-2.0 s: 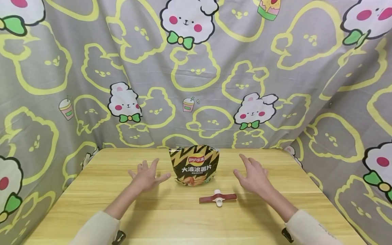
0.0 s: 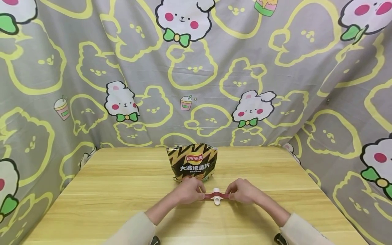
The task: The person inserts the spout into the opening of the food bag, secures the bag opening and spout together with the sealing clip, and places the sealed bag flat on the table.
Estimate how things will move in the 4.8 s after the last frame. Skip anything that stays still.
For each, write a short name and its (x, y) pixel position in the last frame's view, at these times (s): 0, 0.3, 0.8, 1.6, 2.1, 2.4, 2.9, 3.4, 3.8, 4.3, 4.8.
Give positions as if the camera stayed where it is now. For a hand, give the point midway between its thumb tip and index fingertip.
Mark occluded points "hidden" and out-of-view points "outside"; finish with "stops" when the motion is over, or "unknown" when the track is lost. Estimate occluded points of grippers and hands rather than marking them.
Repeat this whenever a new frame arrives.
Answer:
white plastic spout: (217, 196) (216, 196) (216, 190) (216, 184) stops
left hand: (205, 198) (204, 198) (204, 198) (203, 191) (203, 190) (203, 189) stops
right hand: (228, 200) (229, 200) (230, 197) (223, 188) (214, 186) (215, 186) stops

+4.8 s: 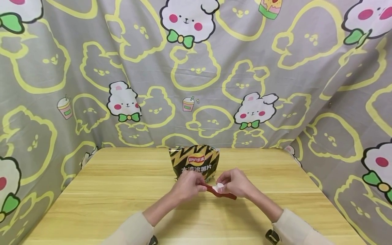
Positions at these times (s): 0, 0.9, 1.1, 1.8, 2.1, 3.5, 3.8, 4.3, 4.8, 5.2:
white plastic spout: (219, 187) (220, 189) (220, 189) (220, 189) (220, 190) (221, 181) (223, 178) (228, 173) (229, 164) (224, 150)
left hand: (206, 189) (205, 194) (205, 194) (206, 196) (206, 197) (208, 185) (210, 170) (204, 145) (201, 147) (195, 148)
right hand: (219, 189) (220, 191) (220, 191) (220, 190) (220, 190) (221, 181) (223, 177) (226, 172) (228, 162) (225, 149)

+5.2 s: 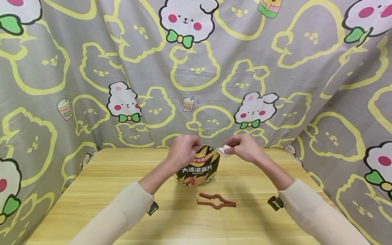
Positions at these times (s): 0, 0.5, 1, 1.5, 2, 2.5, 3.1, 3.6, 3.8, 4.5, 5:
white plastic spout: (225, 150) (220, 145) (219, 145) (217, 147) (217, 147) stops
right hand: (225, 149) (221, 142) (222, 143) (220, 144) (220, 147) (220, 146) (220, 148) (218, 148) stops

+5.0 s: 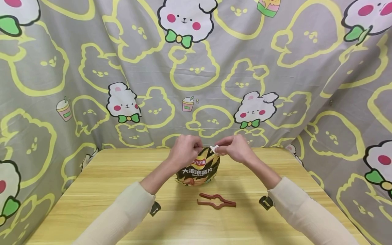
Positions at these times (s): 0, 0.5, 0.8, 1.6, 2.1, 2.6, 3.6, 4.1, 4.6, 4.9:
right hand: (216, 149) (216, 149) (215, 149) (218, 150) (218, 149) (226, 159) (224, 201) (225, 208) stops

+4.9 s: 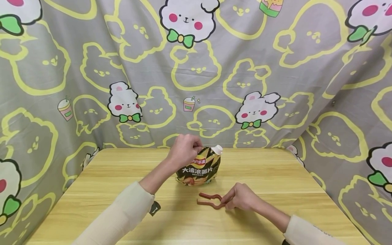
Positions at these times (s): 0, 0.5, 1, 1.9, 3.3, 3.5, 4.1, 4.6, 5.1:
red sealing clip: (216, 201) (217, 201) (217, 202) (226, 184) (233, 161) (227, 157) (217, 155) stops
right hand: (225, 209) (227, 209) (228, 207) (237, 191) (243, 167) (236, 164) (227, 162) stops

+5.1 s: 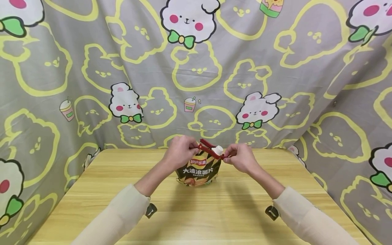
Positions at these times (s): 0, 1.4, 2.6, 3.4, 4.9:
left hand: (199, 151) (199, 151) (199, 151) (209, 151) (207, 150)

